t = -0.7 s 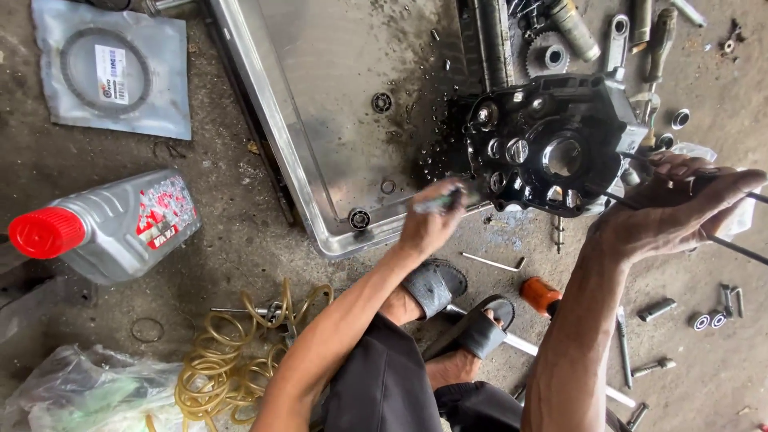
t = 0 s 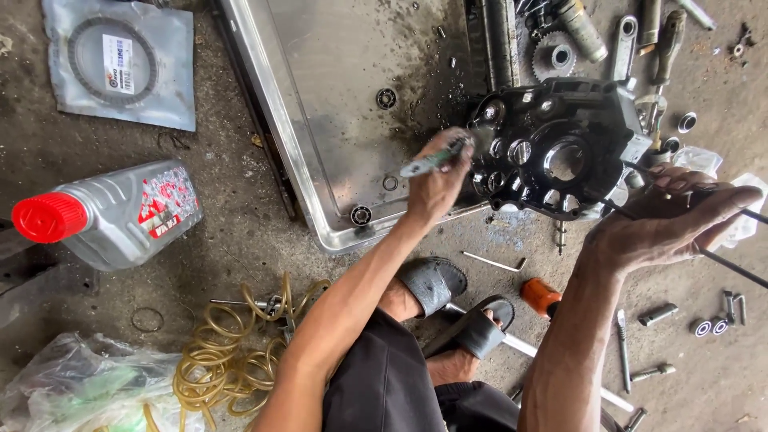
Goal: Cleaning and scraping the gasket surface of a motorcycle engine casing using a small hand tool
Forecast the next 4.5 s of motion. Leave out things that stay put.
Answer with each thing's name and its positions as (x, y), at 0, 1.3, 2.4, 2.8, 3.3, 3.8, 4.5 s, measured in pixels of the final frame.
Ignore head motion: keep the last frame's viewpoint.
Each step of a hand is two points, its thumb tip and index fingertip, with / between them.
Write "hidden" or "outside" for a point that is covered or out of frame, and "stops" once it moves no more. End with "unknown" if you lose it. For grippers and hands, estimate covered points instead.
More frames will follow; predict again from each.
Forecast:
black engine casing with long studs: (557, 146) (556, 148) (577, 156) (560, 156) (565, 160) (559, 156) (556, 153)
small brush with grey-green handle: (439, 156) (443, 183) (538, 108) (551, 100) (569, 127) (526, 90) (489, 93)
left hand: (476, 159)/(477, 146) (479, 178)/(476, 165) (586, 129)/(577, 120) (570, 117)/(578, 94) (575, 126)/(592, 112) (540, 99)/(553, 77) (513, 103)/(508, 91)
right hand: (738, 203)/(698, 193) (723, 207)/(689, 203) (728, 211)/(687, 209) (735, 222)/(686, 218) (745, 209)/(692, 212) (739, 207)/(690, 208) (738, 214)/(689, 208)

